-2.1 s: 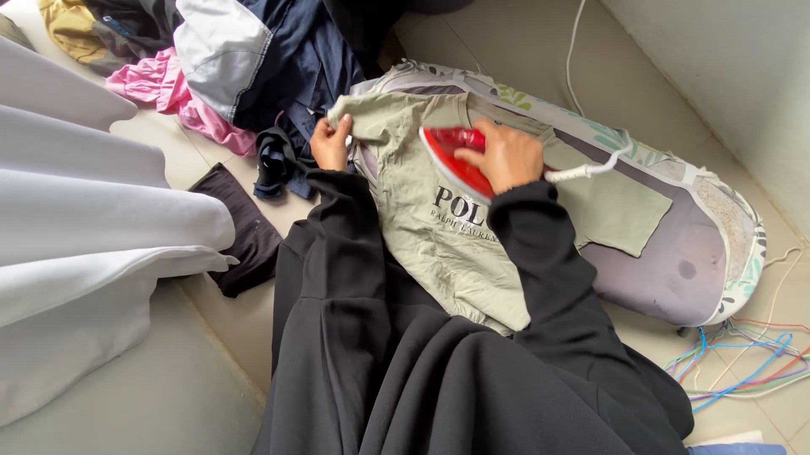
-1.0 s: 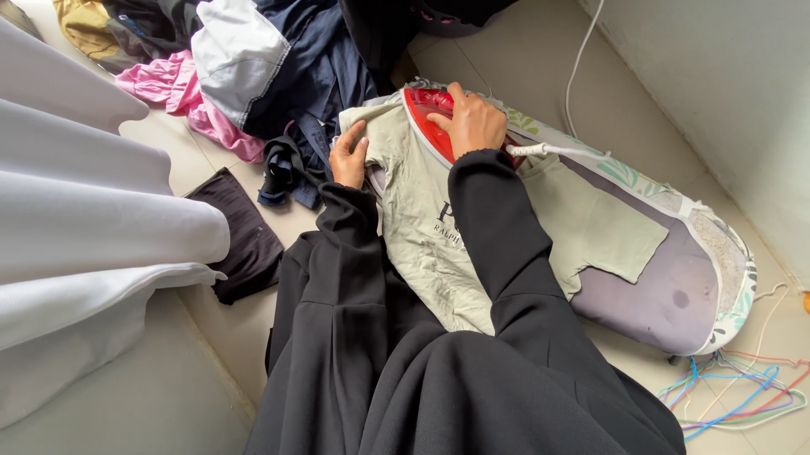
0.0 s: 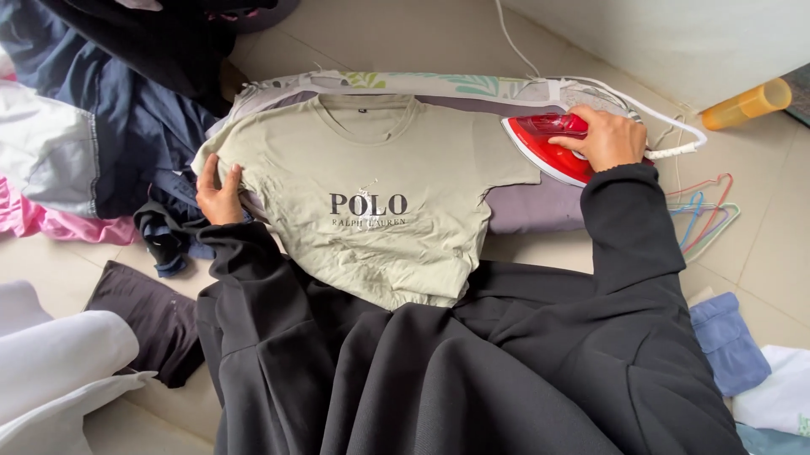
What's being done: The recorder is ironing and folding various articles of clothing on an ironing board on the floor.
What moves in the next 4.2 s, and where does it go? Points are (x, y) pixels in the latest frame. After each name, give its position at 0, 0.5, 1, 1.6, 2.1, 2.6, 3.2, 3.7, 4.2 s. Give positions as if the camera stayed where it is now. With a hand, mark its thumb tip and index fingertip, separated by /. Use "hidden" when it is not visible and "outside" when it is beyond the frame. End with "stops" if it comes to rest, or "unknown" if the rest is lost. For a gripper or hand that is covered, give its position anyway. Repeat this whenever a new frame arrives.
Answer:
red and white clothes iron: (559, 145) (591, 127) (591, 127) (559, 106) (336, 156) (339, 175) (283, 138) (282, 157) (336, 162)
light green Polo T-shirt: (370, 209) (369, 205) (447, 208) (433, 216) (442, 193) (427, 195) (437, 185) (445, 191) (445, 191)
left hand: (237, 166)/(213, 155) (238, 164)/(212, 150) (314, 162)/(301, 133) (299, 172)/(282, 157) (293, 172)/(272, 157) (292, 176)/(274, 176) (272, 179)/(263, 179) (202, 182)/(200, 184) (257, 160)/(254, 163)
right hand: (551, 140)/(577, 114) (536, 156)/(557, 164) (629, 207)/(644, 200) (560, 84)/(576, 75) (327, 152)/(338, 127) (335, 172)/(342, 146) (283, 132)/(298, 101) (280, 149)/(305, 129) (331, 164)/(351, 144)

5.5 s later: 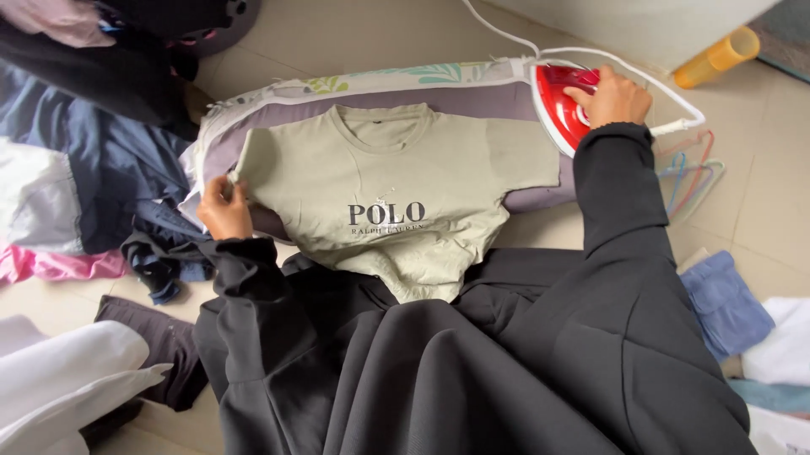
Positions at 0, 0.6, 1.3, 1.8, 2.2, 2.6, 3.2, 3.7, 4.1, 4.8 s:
red and white clothes iron: (573, 106) (597, 126) (597, 126) (597, 126) (597, 126) (597, 126) (589, 131) (473, 192) (517, 113) (460, 117)
light green Polo T-shirt: (390, 209) (386, 173) (398, 156) (394, 157) (399, 158) (395, 158) (401, 167) (400, 167) (402, 169) (393, 168)
left hand: (236, 179)/(219, 178) (225, 110)/(215, 109) (317, 188)/(305, 185) (305, 198)/(302, 205) (312, 221)/(316, 220) (320, 237)/(310, 234) (321, 222)/(313, 231) (314, 212)/(308, 219) stops
right hand: (569, 92)/(605, 80) (533, 74)/(529, 73) (483, 168)/(484, 171) (510, 176)/(516, 180) (520, 194)/(526, 210) (524, 219)/(533, 220) (591, 107)/(612, 86) (480, 186)/(493, 158) (519, 101)/(540, 76) (465, 107)/(484, 84)

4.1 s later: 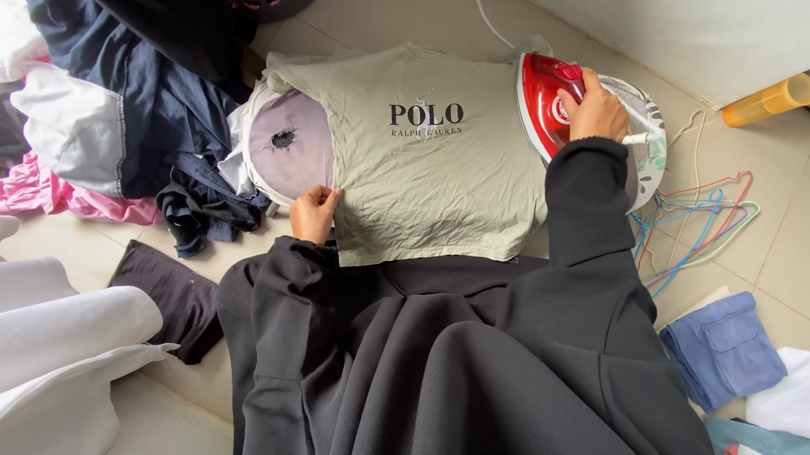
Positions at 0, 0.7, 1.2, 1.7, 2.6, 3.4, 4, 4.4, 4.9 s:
red and white clothes iron: (558, 107) (501, 105) (492, 202) (388, 153) (353, 137) (453, 159) (503, 164) (382, 159) (531, 157)
left hand: (339, 189)/(331, 197) (334, 185)/(329, 193) (335, 187)/(330, 195) (332, 189)/(327, 196) (347, 227)/(339, 233) (344, 223)/(335, 231) (321, 192)/(323, 198) stops
right hand: (560, 94)/(586, 71) (505, 95)/(528, 73) (495, 197)/(497, 167) (391, 147)/(397, 117) (360, 131)/(361, 100) (453, 156)/(463, 126) (504, 161)/(507, 130) (384, 157)/(380, 125) (535, 150)/(543, 122)

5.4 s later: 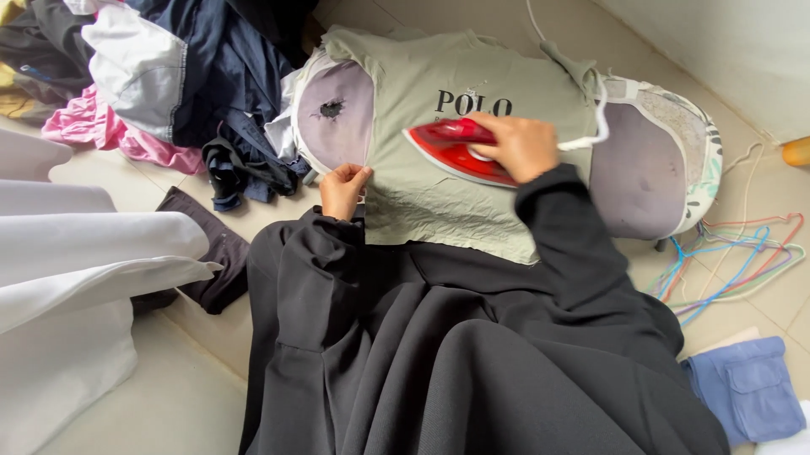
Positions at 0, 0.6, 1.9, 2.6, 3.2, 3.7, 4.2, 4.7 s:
red and white clothes iron: (466, 149) (412, 145) (530, 134) (688, 154) (690, 146) stops
light green Polo T-shirt: (468, 142) (473, 135) (470, 148) (479, 139) (500, 88) (508, 102) (500, 108) (502, 106)
left hand: (368, 168)/(367, 173) (376, 178)/(371, 178) (314, 147)/(317, 155) (390, 77)/(384, 75) outside (400, 179)/(400, 145) (384, 155)/(376, 145) (386, 155)/(378, 157)
right hand: (471, 147)/(474, 115) (418, 138)/(423, 107) (539, 127)/(559, 104) (651, 113)/(680, 89) (633, 52)/(646, 45) (572, 204)/(602, 168) (613, 183)/(610, 185) (608, 197)/(627, 196)

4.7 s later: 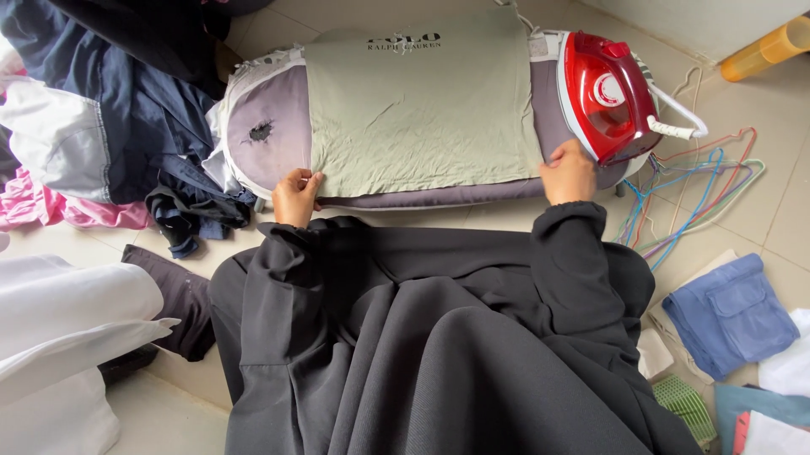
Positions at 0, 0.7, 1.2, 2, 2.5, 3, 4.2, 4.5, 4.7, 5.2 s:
red and white clothes iron: (606, 95) (546, 86) (494, 124) (462, 99) (428, 176) (390, 145) (329, 182) (353, 176) (458, 154) (463, 174)
light green Polo T-shirt: (418, 101) (410, 105) (406, 102) (394, 110) (400, 108) (395, 104) (400, 112) (400, 112) (401, 107) (408, 106)
left hand: (320, 174)/(315, 177) (321, 176)/(317, 182) (320, 176)/(318, 181) (319, 179)/(317, 184) (320, 180)/(317, 190) (320, 184)/(316, 193) (219, 182)/(234, 187) (276, 181)/(284, 190) (316, 183)/(307, 193) (309, 182)/(300, 185)
right hand: (542, 163)/(558, 158) (545, 68)/(566, 41) (496, 118)/(502, 87) (462, 86)/(479, 59) (426, 171)/(436, 144) (388, 139)/(390, 110) (324, 180)/(333, 154) (349, 173)/(356, 149) (455, 148)/(469, 123) (465, 174)/(470, 143)

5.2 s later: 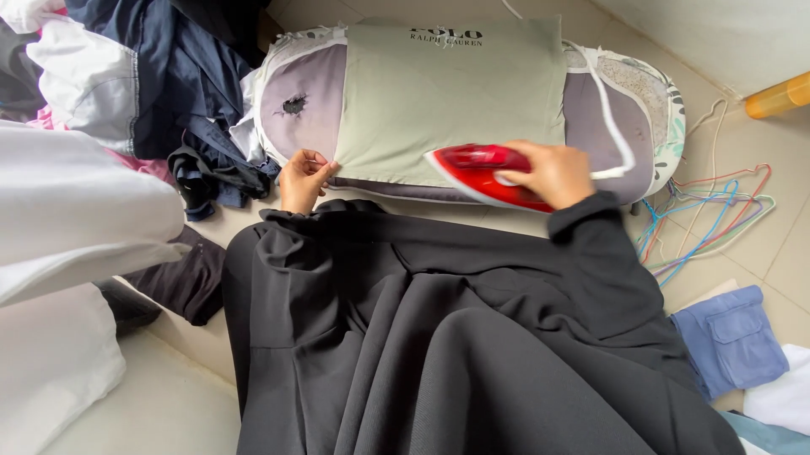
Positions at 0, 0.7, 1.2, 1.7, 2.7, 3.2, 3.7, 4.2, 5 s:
red and white clothes iron: (491, 174) (424, 169) (561, 111) (491, 176) (409, 178) (366, 77) (354, 176) (450, 160) (402, 171)
left hand: (335, 162)/(325, 164) (295, 155)/(294, 160) (323, 158)/(320, 162) (332, 166)/(325, 167) (343, 180)/(326, 173) (344, 181)/(328, 175) (260, 154)/(253, 154) (322, 168)/(318, 174) (332, 175)/(311, 172)
right hand: (498, 175)/(507, 145) (426, 168)/(436, 141) (566, 99)/(593, 79) (498, 175)/(505, 145) (417, 177)/(423, 149) (370, 71)/(385, 47) (359, 177)/(371, 154) (455, 158)/(465, 130) (410, 173)/(418, 146)

